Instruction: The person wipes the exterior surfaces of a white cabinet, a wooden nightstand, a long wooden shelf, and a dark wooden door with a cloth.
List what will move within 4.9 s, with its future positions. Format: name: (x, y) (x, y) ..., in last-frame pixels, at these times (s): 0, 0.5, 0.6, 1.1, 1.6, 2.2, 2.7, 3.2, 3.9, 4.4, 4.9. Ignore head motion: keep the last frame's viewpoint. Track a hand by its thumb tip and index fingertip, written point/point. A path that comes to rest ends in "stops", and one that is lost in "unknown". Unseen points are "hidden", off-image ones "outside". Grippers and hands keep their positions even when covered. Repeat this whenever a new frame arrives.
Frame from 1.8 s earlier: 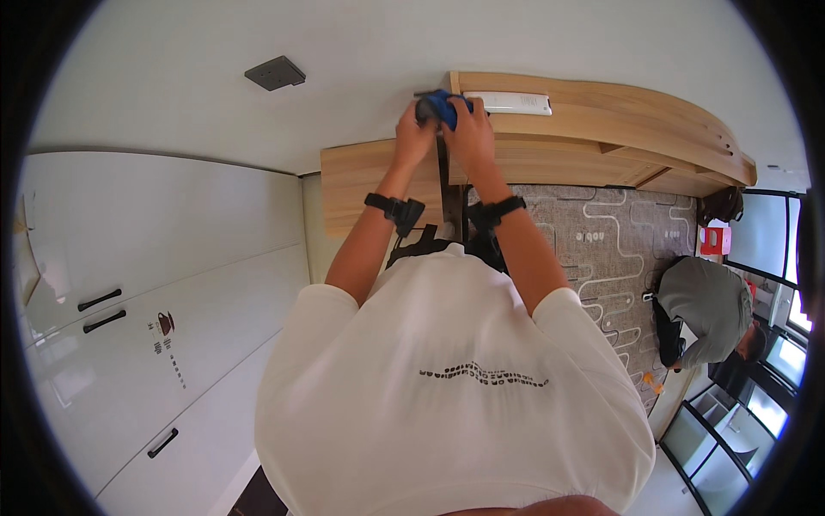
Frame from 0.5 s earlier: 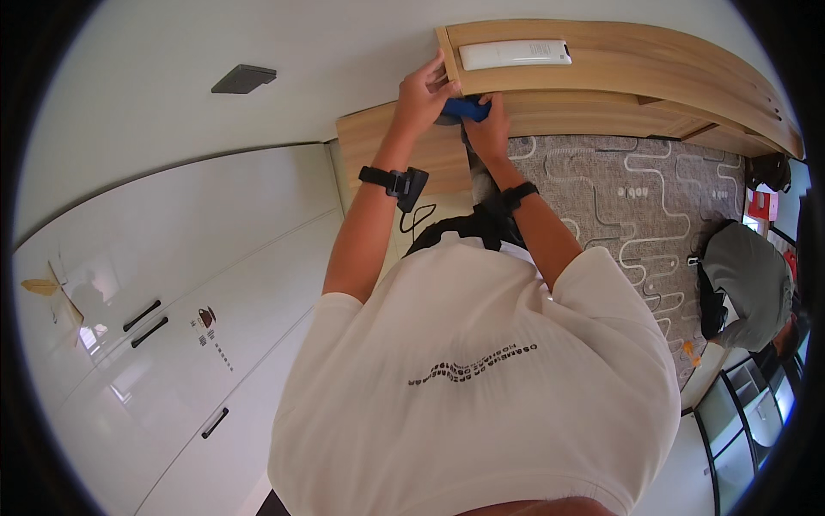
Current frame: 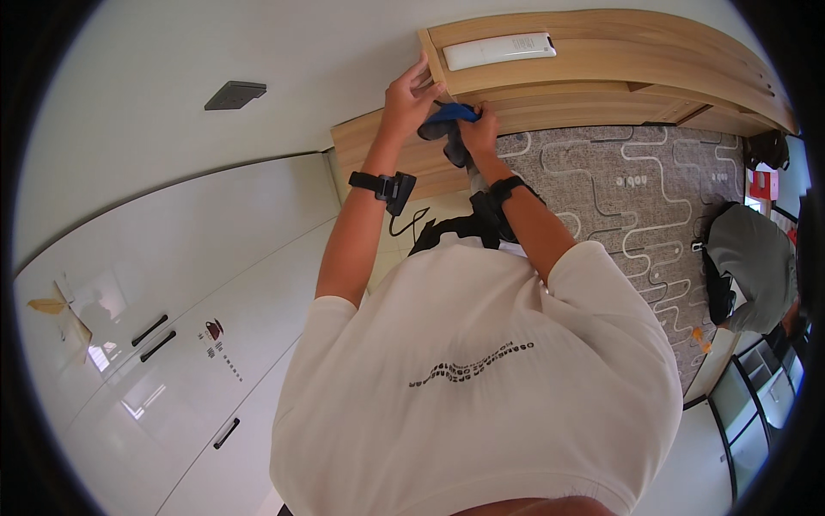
blue and gray cleaning cloth: (449, 120) (490, 101) (503, 99) (557, 103) (601, 115) (672, 87) (656, 91) (639, 96) (650, 114) (649, 110) (633, 105)
left hand: (443, 85)/(424, 56) (440, 90)/(419, 59) (439, 89)/(419, 59) (449, 91)/(452, 72) (606, 95)/(633, 87) (611, 100)/(632, 92) (602, 93)/(621, 88) (606, 89)/(648, 79) (612, 90)/(648, 70) (615, 90)/(648, 74) (616, 90)/(646, 81)
right hand: (458, 113)/(475, 114) (503, 110)/(512, 95) (517, 109)/(524, 90) (553, 97)/(558, 84) (606, 110)/(607, 102) (687, 89)/(695, 85) (667, 68)/(670, 67) (631, 78)/(632, 58) (638, 104)/(639, 83) (641, 111)/(647, 87) (639, 113)/(645, 89)

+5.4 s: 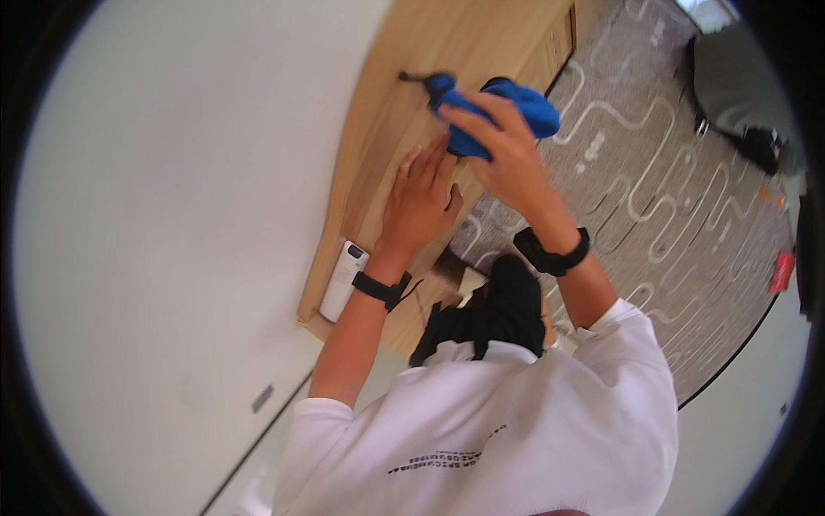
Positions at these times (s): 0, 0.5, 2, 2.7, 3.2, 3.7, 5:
blue and gray cleaning cloth: (492, 114) (520, 8) (425, 114) (359, 262) (315, 309) (326, 312) (371, 299)
left hand: (449, 185)/(451, 138) (446, 179)/(440, 129) (462, 200)/(450, 158) (398, 297)/(367, 257) (326, 323)/(301, 308) (340, 319)/(313, 304) (393, 311)/(360, 298)
right hand: (479, 141)/(458, 112) (531, 32)/(512, 1) (407, 92)/(385, 56) (338, 252)/(339, 230) (333, 312)/(328, 293) (342, 329)/(336, 311) (398, 295)/(374, 281)

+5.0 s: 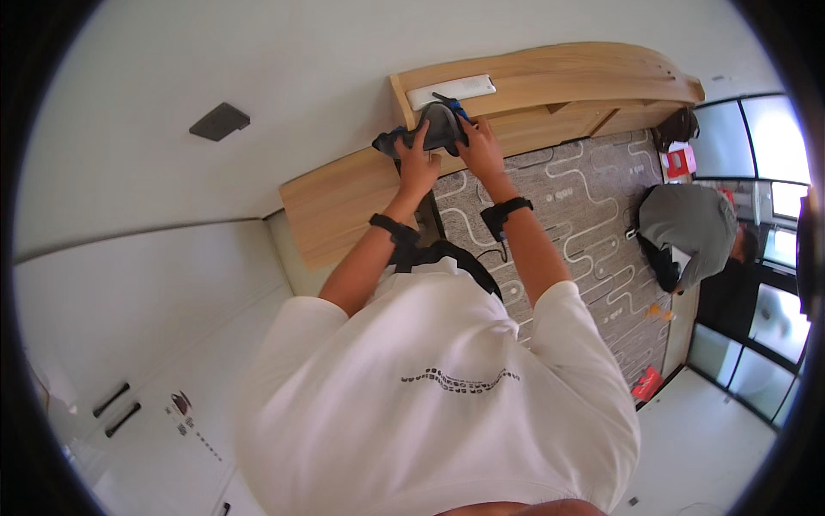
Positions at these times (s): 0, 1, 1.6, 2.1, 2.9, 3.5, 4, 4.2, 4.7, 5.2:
blue and gray cleaning cloth: (433, 130) (490, 310) (369, 433) (276, 505) (252, 501) outside (239, 503) (226, 497) (220, 511) (232, 500)
left hand: (436, 155)/(431, 121) (480, 303)/(494, 293) (381, 436)/(388, 438) (280, 504)/(275, 498) outside outside outside outside (233, 509)/outside (257, 515)/(246, 495)
right hand: (460, 142)/(461, 116) (485, 323)/(490, 321) (350, 413)/(335, 418) (270, 466)/(277, 462) (245, 501)/(238, 501) outside (247, 500)/(245, 501) (232, 497)/(224, 499) (231, 514)/(221, 514) (234, 506)/(226, 505)

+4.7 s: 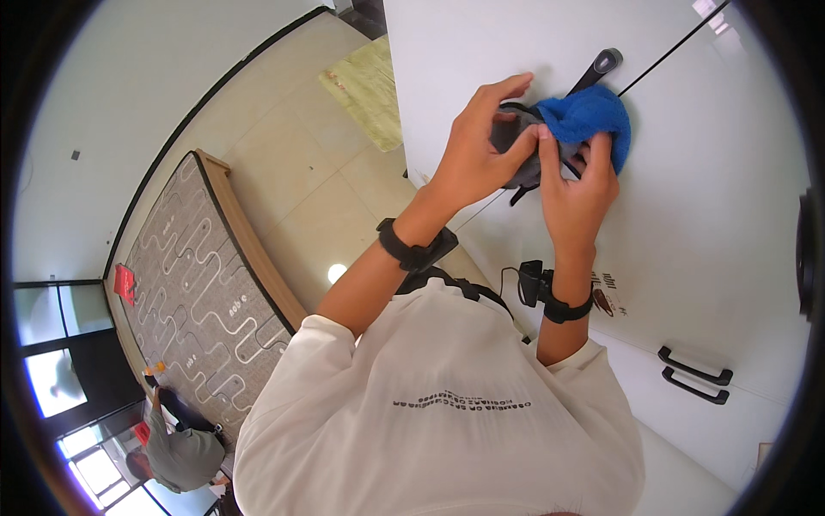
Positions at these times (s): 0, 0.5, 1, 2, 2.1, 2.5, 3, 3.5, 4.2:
blue and gray cleaning cloth: (570, 133) (537, 150) (525, 152) (528, 171) (548, 166) (657, 165) (616, 230) (494, 129) (426, 49)
left hand: (536, 139)/(523, 93) (479, 114)/(507, 136) (522, 99)/(497, 94) (544, 150)/(535, 132) (559, 139)/(545, 119) (678, 97)/(692, 36) (590, 211)/(633, 218) (471, 123)/(477, 100) (412, 44)/(428, 36)
right hand: (544, 132)/(570, 122) (531, 155)/(554, 147) (516, 191)/(537, 163) (521, 236)/(535, 204) (537, 229)/(554, 201) (646, 213)/(682, 215) (596, 262)/(635, 268) (480, 155)/(512, 146) (424, 65)/(443, 47)

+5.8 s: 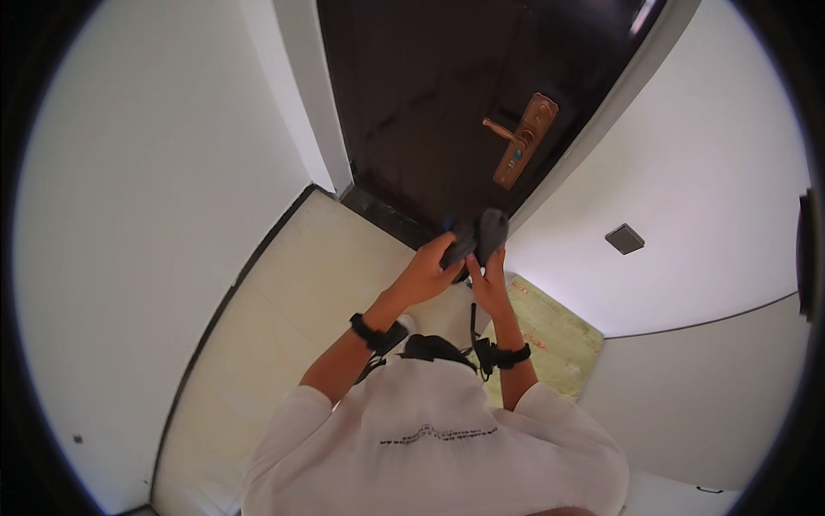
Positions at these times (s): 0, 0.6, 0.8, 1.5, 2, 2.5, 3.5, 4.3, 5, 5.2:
blue and gray cleaning cloth: (474, 239) (509, 98) (500, 113) (507, 120) (508, 68) (496, 54) (422, 69) (391, 1) outside (574, 11)
left hand: (460, 268)/(458, 248) (485, 90)/(478, 83) (485, 104)/(479, 98) (494, 134)/(514, 115) (510, 80)/(531, 66) (497, 65)/(523, 64) (419, 72)/(440, 68) outside outside (552, 12)/outside
right hand: (472, 258)/(483, 233) (522, 103)/(525, 112) (502, 118)/(511, 127) (504, 140)/(510, 139) (493, 147)/(498, 139) (490, 149)/(493, 129) (505, 151)/(507, 144) (385, 51)/(402, 34) (499, 42)/(521, 40) (564, 57)/(591, 59)

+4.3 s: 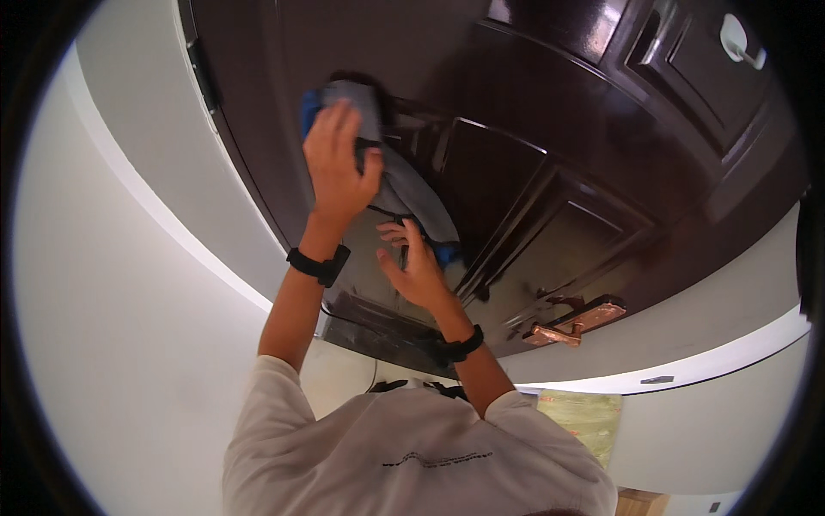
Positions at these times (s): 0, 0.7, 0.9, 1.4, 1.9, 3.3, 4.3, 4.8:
blue and gray cleaning cloth: (376, 168) (623, 151) (685, 209) (661, 150) (417, 41) (674, 239) (558, 313) (506, 329)
left hand: (376, 150)/(364, 112) (632, 175)/(663, 128) (680, 246)/(707, 214) (620, 193)/(651, 141) (336, 29)/outside (664, 256)/(702, 233) (548, 313)/(573, 310) (520, 313)/(517, 305)
right hand: (379, 258)/(396, 214) (579, 257)/(603, 241) (652, 269)/(676, 263) (675, 179)/(711, 158) (457, 60)/(491, 68) (592, 335)/(631, 301) (551, 357)/(560, 355) (494, 364)/(502, 357)

